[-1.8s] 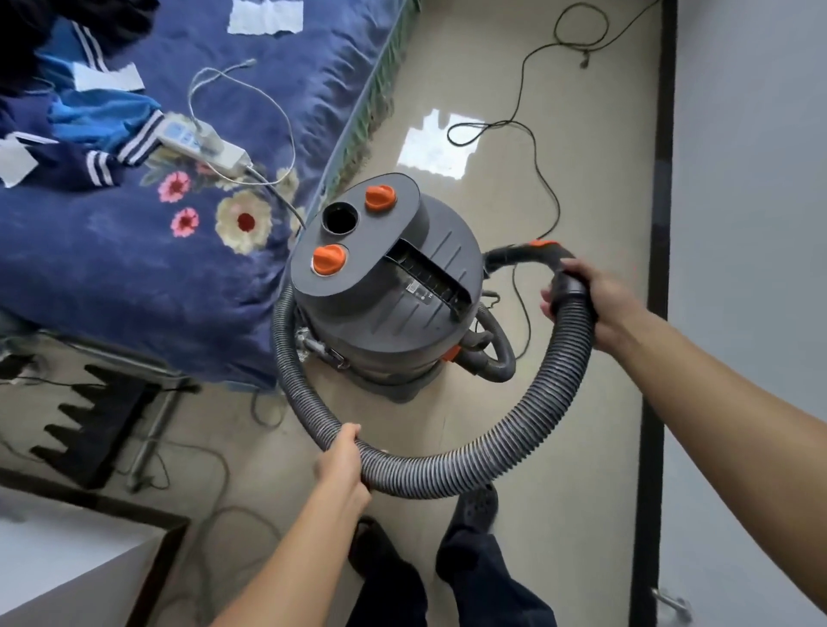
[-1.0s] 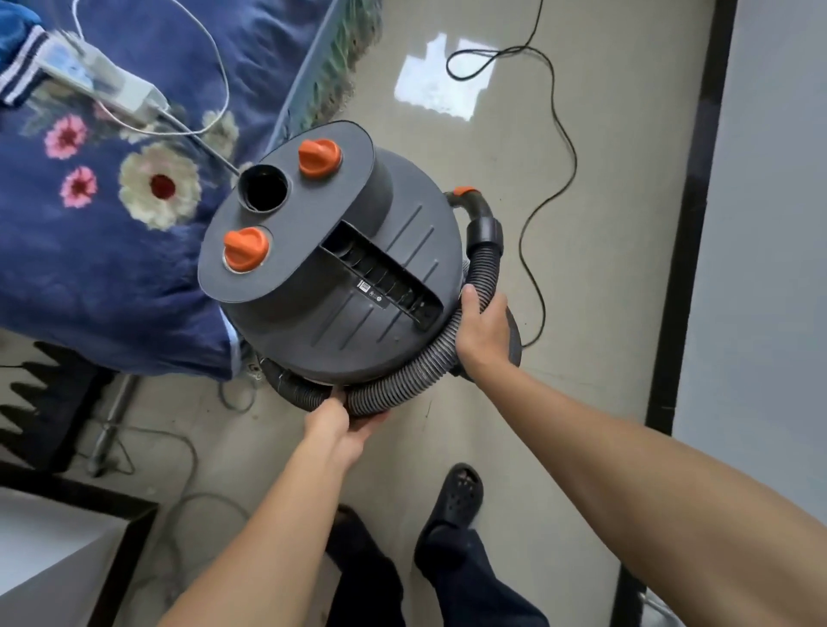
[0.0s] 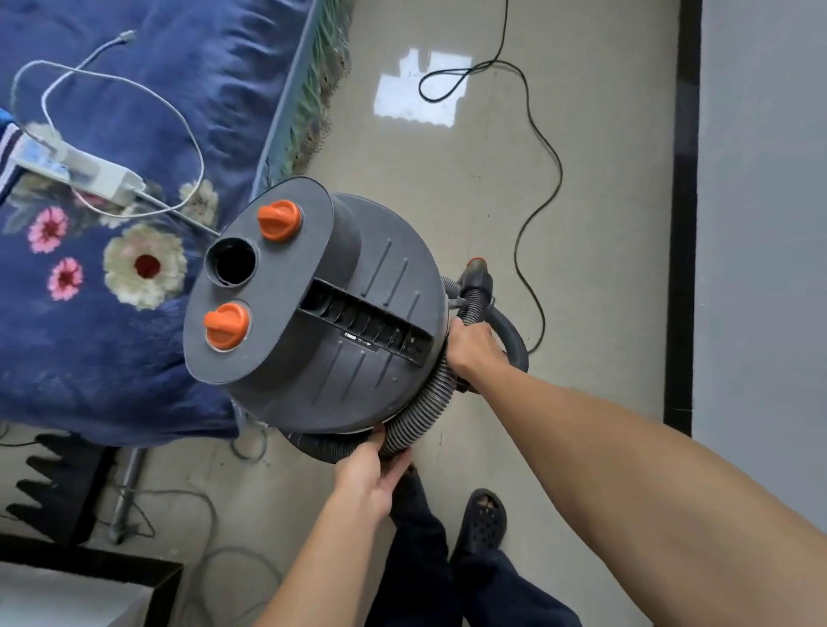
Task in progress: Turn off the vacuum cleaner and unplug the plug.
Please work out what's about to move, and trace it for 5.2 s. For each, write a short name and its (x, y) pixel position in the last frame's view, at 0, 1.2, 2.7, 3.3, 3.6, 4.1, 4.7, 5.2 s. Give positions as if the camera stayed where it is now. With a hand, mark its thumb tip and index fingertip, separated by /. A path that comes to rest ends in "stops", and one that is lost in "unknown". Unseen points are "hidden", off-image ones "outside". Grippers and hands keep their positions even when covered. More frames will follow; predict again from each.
gray ribbed vacuum hose: (420, 416) outside stops
black power cord with plug: (501, 62) (501, 62) (501, 62) (501, 62) (501, 62) outside outside outside
left hand: (386, 429)/(384, 430) outside outside outside outside outside outside outside
right hand: (455, 314)/(467, 339) outside outside outside outside outside outside outside

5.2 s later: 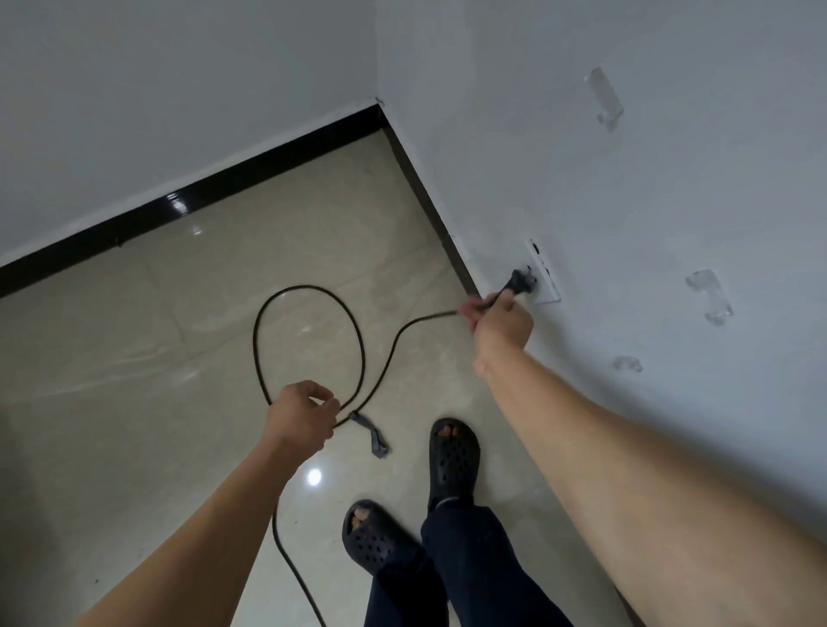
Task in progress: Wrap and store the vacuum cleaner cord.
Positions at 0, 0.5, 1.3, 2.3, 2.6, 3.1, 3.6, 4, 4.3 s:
black power cord with plug: (358, 403) (334, 400) outside hidden hidden hidden hidden hidden hidden
left hand: (331, 401)/(332, 403) (312, 409)/(319, 422) outside unknown
right hand: (503, 304)/(481, 310) (465, 350)/(450, 344) (184, 610)/(127, 444) unknown

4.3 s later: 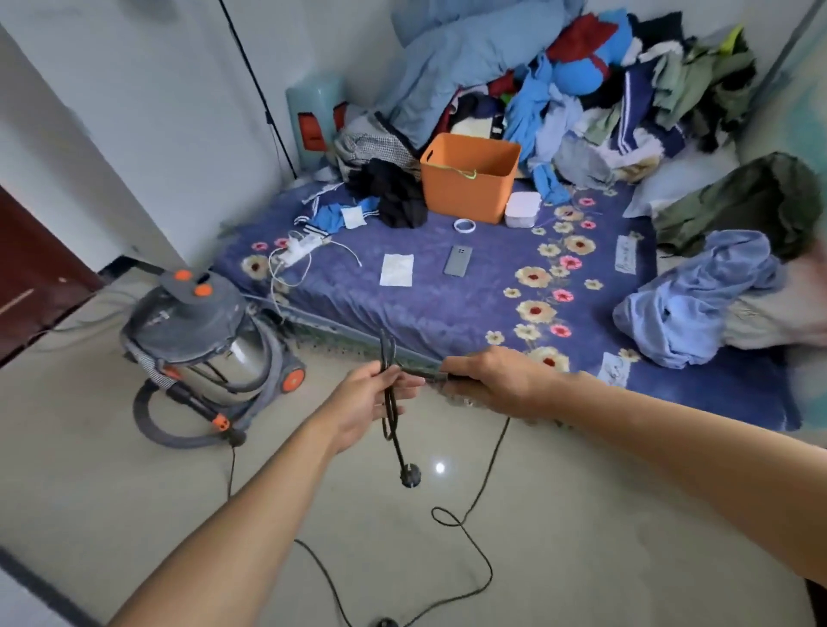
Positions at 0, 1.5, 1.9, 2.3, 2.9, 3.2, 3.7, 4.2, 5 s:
black power cord with plug: (392, 401) outside (12, 435) (6, 425) outside outside outside outside outside
left hand: (397, 369)/(406, 375) outside outside outside outside outside outside outside outside
right hand: (447, 384)/(449, 382) (330, 308)/(341, 307) (79, 327)/(86, 334) (8, 328)/(28, 315) (166, 278)/(183, 284) outside outside (135, 247)/(160, 271) outside

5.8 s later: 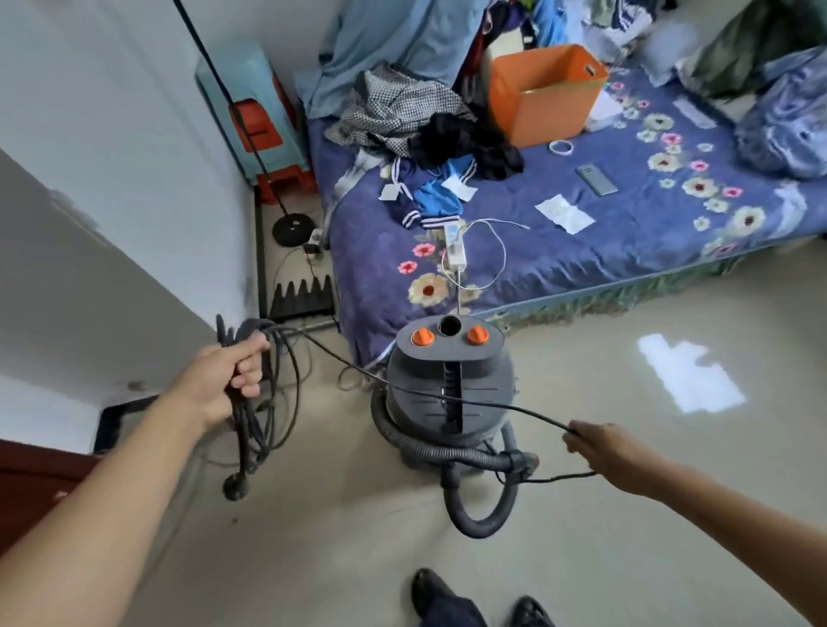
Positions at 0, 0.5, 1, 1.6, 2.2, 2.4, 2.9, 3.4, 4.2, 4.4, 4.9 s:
gray canister vacuum cleaner: (450, 388) (450, 388) (450, 388) (450, 388) (446, 389) (439, 394) (373, 398) (349, 382) (331, 398) (311, 395) (283, 327)
black power cord with plug: (261, 394) (427, 395) (465, 398) (451, 394) stops
left hand: (263, 338)/(264, 350) (438, 379)/(443, 389) (484, 364)/(459, 353) (422, 378)/(413, 375) (463, 384)/(447, 381) (451, 388)/(435, 380) (348, 385)/(350, 364) (318, 348)/(318, 364) (304, 350)/(306, 352) (287, 340)/(286, 343) (270, 286)/(265, 284)
right hand: (567, 438)/(581, 455) (482, 360)/(497, 370) (495, 369)/(485, 366) (465, 343)/(477, 353) (465, 348)/(477, 312) (460, 350)/(479, 324) (390, 383)/(438, 391) (354, 361)/(409, 359) (354, 324)/(365, 340) (344, 337)/(352, 348) (305, 295)/(325, 312)

